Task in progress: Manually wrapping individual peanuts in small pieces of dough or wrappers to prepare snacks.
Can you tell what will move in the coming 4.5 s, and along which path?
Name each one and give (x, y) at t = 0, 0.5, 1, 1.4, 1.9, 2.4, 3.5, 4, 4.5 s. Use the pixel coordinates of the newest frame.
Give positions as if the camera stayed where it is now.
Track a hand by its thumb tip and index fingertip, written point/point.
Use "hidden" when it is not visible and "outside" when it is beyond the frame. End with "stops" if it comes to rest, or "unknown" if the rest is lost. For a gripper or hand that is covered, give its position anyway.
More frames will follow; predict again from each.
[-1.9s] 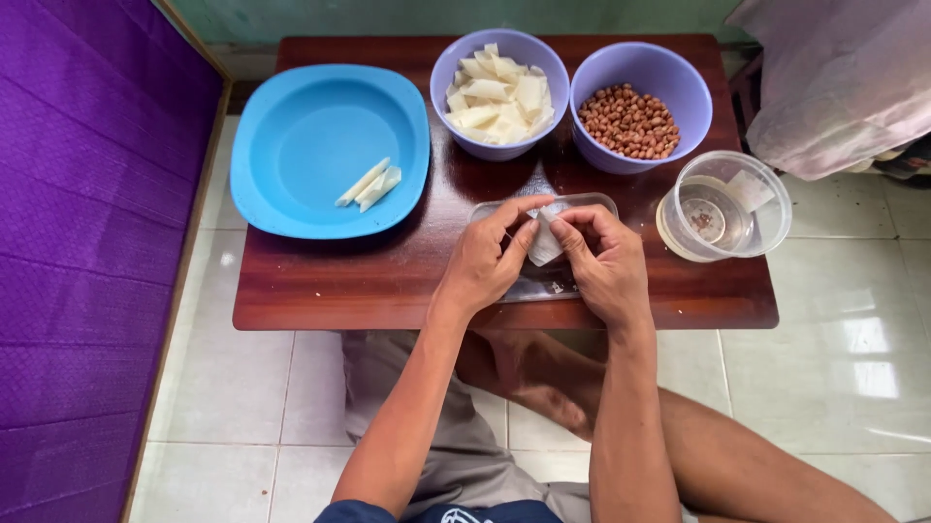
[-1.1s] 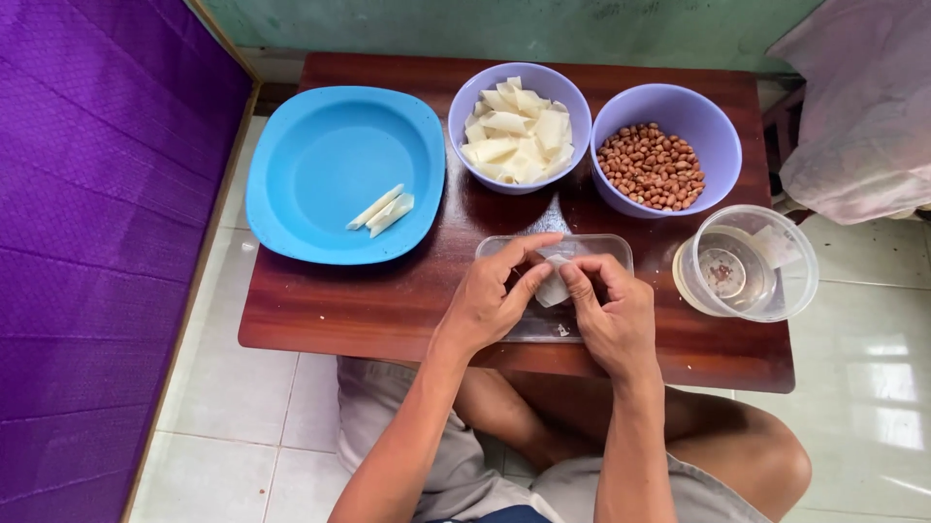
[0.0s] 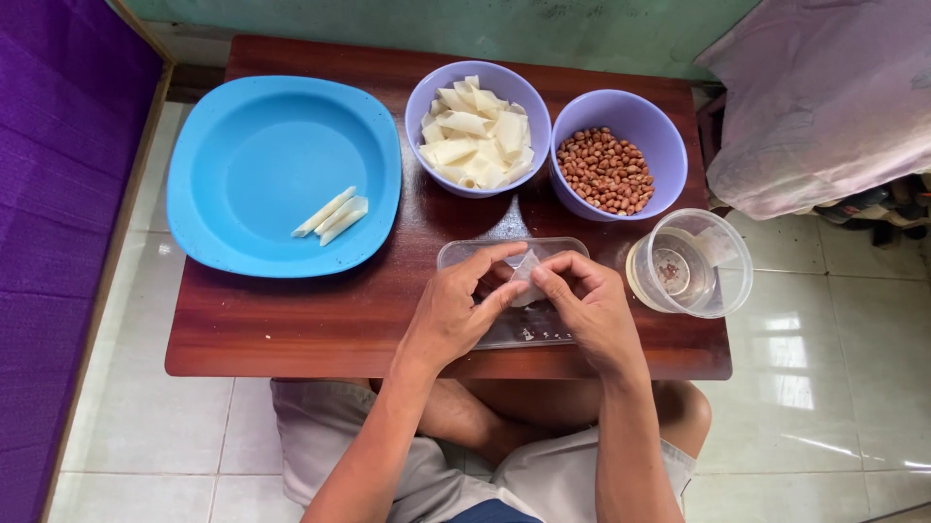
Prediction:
thin white wrapper piece: (527, 278) (527, 287) (525, 294) (519, 278) (541, 273) (539, 302) (528, 272) (516, 280) (522, 278)
clear rectangular plastic lid: (515, 293) (515, 293) (515, 293) (522, 293) (521, 293) (521, 298) (528, 288) (524, 275) (530, 284)
left hand: (520, 289)/(523, 246) (517, 291)/(522, 247) (511, 275)/(512, 233) (494, 263)/(496, 228) (504, 265)/(508, 233) (545, 311)/(540, 242) (510, 251)/(519, 232) (510, 258)/(514, 254) (516, 278)/(506, 270)
right hand: (537, 275)/(534, 283) (541, 274)/(536, 274) (531, 281)/(530, 270) (528, 294)/(533, 255) (558, 300)/(547, 282) (566, 316)/(564, 299) (556, 284)/(540, 271) (530, 298)/(521, 287) (535, 293)/(531, 287)

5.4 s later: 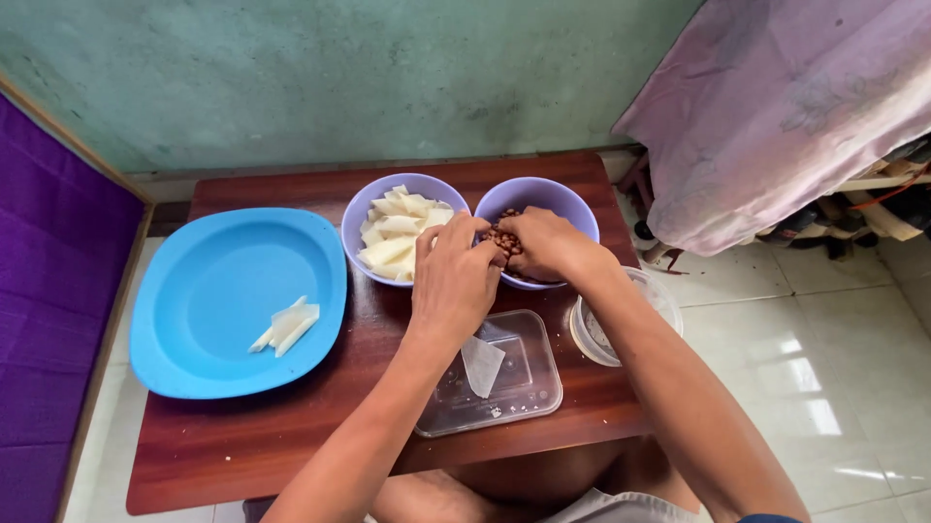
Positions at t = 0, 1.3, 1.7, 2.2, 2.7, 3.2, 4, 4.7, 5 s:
left hand: (494, 265)/(494, 267) (490, 264)/(494, 270) (490, 263)/(494, 269) (489, 265)/(495, 270) (502, 310)/(511, 303) (468, 417)/(467, 411) (469, 414)/(467, 405) (469, 409)/(466, 406) (469, 410)/(465, 396)
right hand: (512, 261)/(504, 243) (550, 223)/(550, 231) (540, 228)/(548, 245) (542, 247)/(531, 249) (508, 372)/(506, 373) (486, 411)/(483, 409) (483, 408)/(477, 405) (483, 411)/(476, 404) (481, 407)/(475, 397)

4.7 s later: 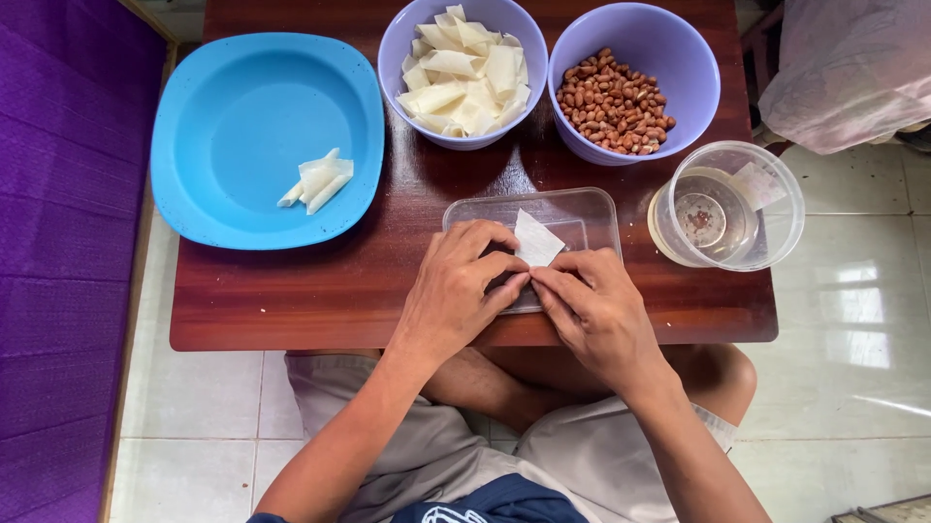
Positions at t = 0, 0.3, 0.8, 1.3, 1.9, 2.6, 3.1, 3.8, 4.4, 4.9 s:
left hand: (522, 277)/(519, 273) (522, 278)/(519, 262) (525, 272)/(521, 268) (522, 275)/(519, 269) (523, 273)/(522, 260) (522, 271)/(523, 251) (523, 274)/(521, 260) (523, 276)/(523, 259) (504, 276)/(526, 251) (504, 271)/(523, 248)
right hand: (539, 280)/(532, 272) (537, 274)/(531, 264) (537, 270)/(535, 267) (533, 272)/(532, 263) (535, 273)/(534, 262) (534, 274)/(536, 252) (533, 276)/(539, 252) (533, 278)/(535, 260) (529, 258)/(530, 255) (532, 278)/(530, 271)

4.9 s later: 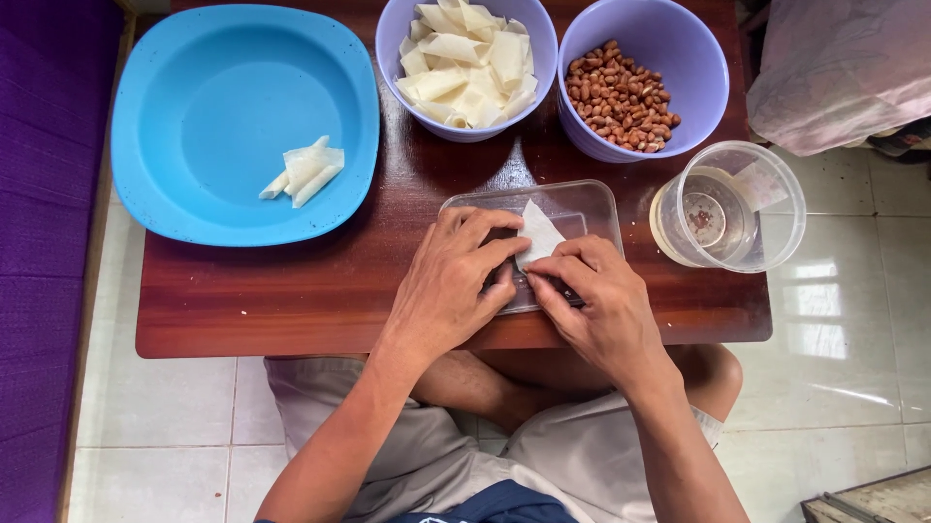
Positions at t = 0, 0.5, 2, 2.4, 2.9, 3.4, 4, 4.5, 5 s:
left hand: (505, 271)/(524, 247) (516, 270)/(520, 258) (522, 272)/(519, 265) (521, 268)/(521, 259) (518, 273)/(523, 257) (523, 267)/(524, 256) (523, 270)/(522, 257) (520, 262)/(514, 259) (519, 258)/(516, 257)
right hand: (534, 278)/(532, 271) (536, 270)/(532, 262) (536, 266)/(535, 260) (531, 272)/(531, 261) (536, 263)/(535, 259) stops

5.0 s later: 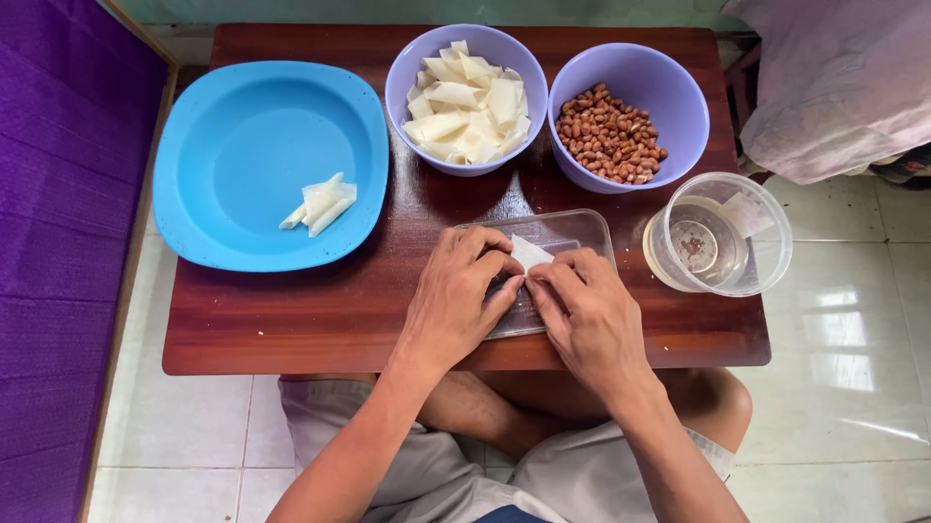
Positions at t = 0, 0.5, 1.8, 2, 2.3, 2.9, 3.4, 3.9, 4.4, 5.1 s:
thin white wrapper piece: (529, 256) (522, 254) (520, 251) (518, 247) (515, 245) (521, 266) (514, 264) (536, 255) (578, 146) (548, 136)
left hand: (517, 279)/(514, 278) (516, 276)/(510, 272) (510, 272)/(504, 263) (507, 270)/(503, 265) (505, 270)/(502, 264) (512, 281)/(509, 276) (514, 274)/(510, 258) (512, 275)/(507, 259) (552, 122)/(574, 118) (543, 148)/(561, 103)
right hand: (536, 279)/(535, 276) (530, 274)/(531, 264) (521, 263)/(519, 259) (520, 258)/(515, 253) (512, 255)/(512, 250) (524, 276)/(527, 274) (522, 267)/(522, 259) (540, 256)/(537, 256) (589, 148)/(549, 164) (556, 136)/(530, 166)

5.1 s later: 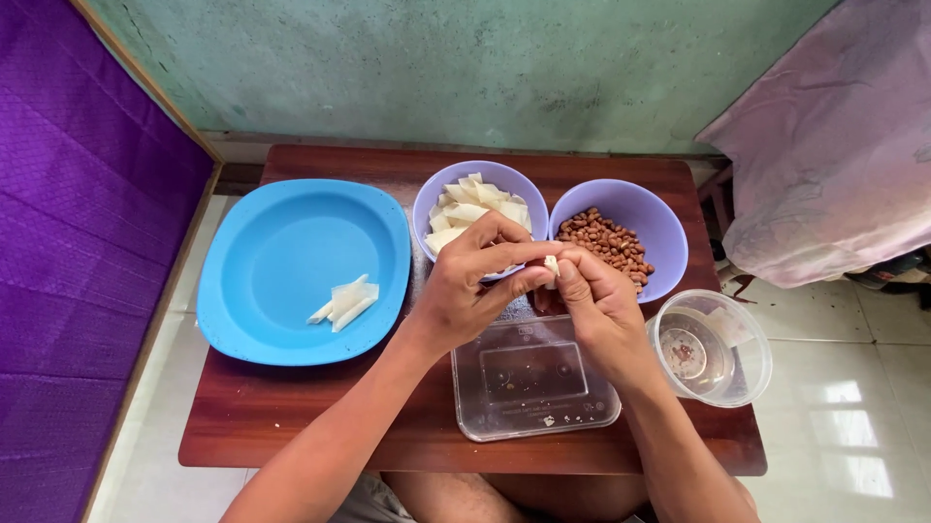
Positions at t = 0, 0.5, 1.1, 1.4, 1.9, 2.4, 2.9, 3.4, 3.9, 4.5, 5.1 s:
thin white wrapper piece: (551, 264) (544, 262) (545, 259) (541, 264) (540, 282) (540, 287) (554, 282) (569, 277) (560, 274) (556, 278) (548, 283)
left hand: (548, 276)/(562, 244) (540, 269)/(553, 257) (540, 264)/(552, 254) (540, 271)/(544, 259) (545, 293)/(553, 270) (540, 276)/(549, 272) (540, 286)/(542, 281) (552, 300)/(562, 281) (547, 284)/(549, 270) (545, 286)/(540, 264) (544, 292)/(548, 278)
right hand: (558, 263)/(536, 285) (549, 271)/(555, 256) (547, 268)/(551, 263) (543, 277)/(542, 269) (543, 293)/(537, 291) (539, 296)/(533, 294) (538, 294)/(528, 296) (565, 283)/(543, 277) (557, 282)/(553, 275) (559, 281)/(545, 284) (566, 284)/(562, 274)

